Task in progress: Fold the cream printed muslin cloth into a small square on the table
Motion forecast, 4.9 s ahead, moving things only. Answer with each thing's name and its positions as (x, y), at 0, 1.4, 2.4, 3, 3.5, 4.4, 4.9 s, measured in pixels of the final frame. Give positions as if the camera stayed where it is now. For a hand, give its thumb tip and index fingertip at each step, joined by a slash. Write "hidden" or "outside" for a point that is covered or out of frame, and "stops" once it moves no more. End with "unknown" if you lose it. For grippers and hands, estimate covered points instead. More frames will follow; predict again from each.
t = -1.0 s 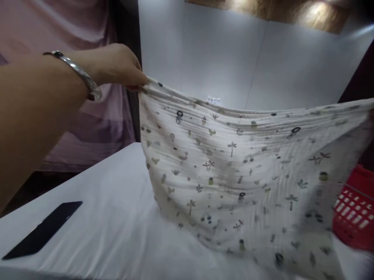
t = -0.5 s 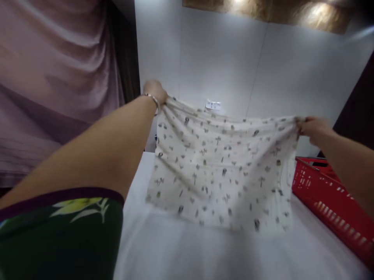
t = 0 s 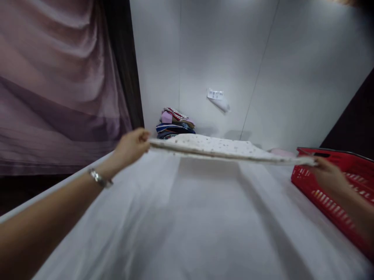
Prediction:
cream printed muslin cloth: (216, 148) (215, 196) (218, 195) stops
left hand: (149, 146)/(151, 139) (187, 225)/(191, 223) (204, 226)/(206, 223) (206, 236)/(211, 236) (207, 236)/(211, 236) (209, 239)/(211, 236) (205, 227)/(209, 225)
right hand: (301, 170)/(298, 165) (252, 240)/(244, 233) (253, 233)/(244, 230) (261, 242)/(255, 242) (259, 247)/(251, 242) (260, 232)/(252, 230) (259, 231)/(250, 227)

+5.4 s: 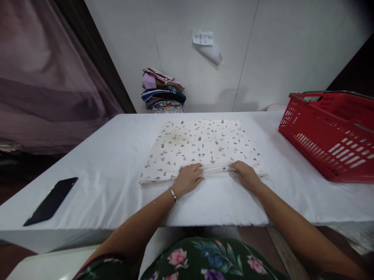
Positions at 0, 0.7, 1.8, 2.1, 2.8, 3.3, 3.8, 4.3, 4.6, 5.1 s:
left hand: (202, 177)/(202, 174) (198, 171)/(198, 174) (192, 145)/(197, 145) (195, 151)/(202, 151) (197, 168)/(203, 167) (198, 167)/(201, 167) (197, 169)/(201, 170) (205, 171)/(203, 171) stops
right hand: (238, 169)/(230, 168) (237, 171)/(232, 171) (260, 148)/(250, 145) (265, 145)/(254, 142) (261, 167)/(250, 163) (255, 170)/(250, 168) (256, 171)/(250, 171) (245, 172)/(241, 173) (242, 173)/(239, 173) (246, 172)/(240, 172)

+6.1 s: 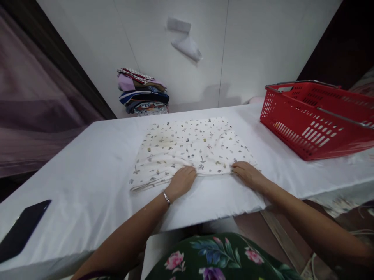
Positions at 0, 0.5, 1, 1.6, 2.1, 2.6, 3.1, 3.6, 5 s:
cream printed muslin cloth: (191, 148) (186, 148) (185, 148) (184, 149) (183, 151) (182, 149) (181, 149) (183, 150) (195, 155)
left hand: (194, 175)/(195, 177) (195, 174)/(195, 176) (195, 174)/(195, 176) (195, 174)/(195, 176) (194, 174)/(194, 176) (194, 175)/(195, 176) (193, 174)/(193, 177) (193, 175)/(194, 176) (204, 181)/(205, 180)
right hand: (236, 172)/(231, 172) (251, 163)/(245, 161) (252, 159)/(255, 163) (248, 163)/(254, 162) (251, 161)/(253, 161) (249, 168)/(255, 167) (248, 159)/(255, 158) (247, 167)/(255, 167) (262, 163)/(263, 151)

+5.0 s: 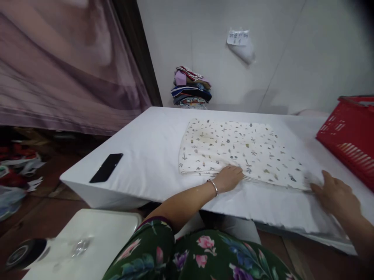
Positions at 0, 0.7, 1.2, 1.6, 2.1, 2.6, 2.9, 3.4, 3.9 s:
left hand: (239, 178)/(239, 178) (237, 176)/(238, 177) (241, 177)/(239, 177) (221, 175)/(224, 170) (184, 173)/(186, 171) (179, 171)/(182, 169) (186, 165)/(181, 166) (176, 173)/(180, 167) (179, 174)/(187, 175)
right hand: (312, 182)/(317, 170) (264, 184)/(262, 169) (243, 177)/(239, 174) (243, 177)/(241, 175) (243, 177)/(241, 175) (243, 178)/(238, 173) (242, 178)/(238, 173) (240, 178)/(237, 175) (240, 180)/(236, 177)

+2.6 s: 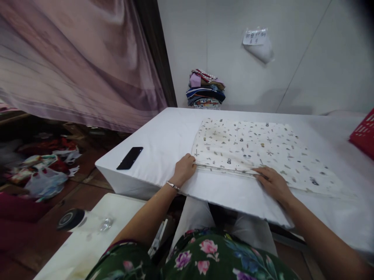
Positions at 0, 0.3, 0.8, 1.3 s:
left hand: (193, 164)/(195, 162) (199, 159)/(195, 160) (190, 166)/(193, 160) (192, 167)/(199, 169)

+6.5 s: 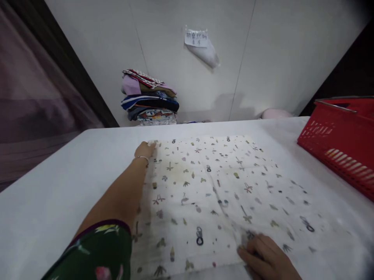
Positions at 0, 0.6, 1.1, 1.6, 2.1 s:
cream printed muslin cloth: (216, 187) (225, 199) (226, 207) (223, 211) (225, 214)
left hand: (155, 144)/(148, 146) outside/(163, 266) outside/(143, 274) outside/(133, 277) outside

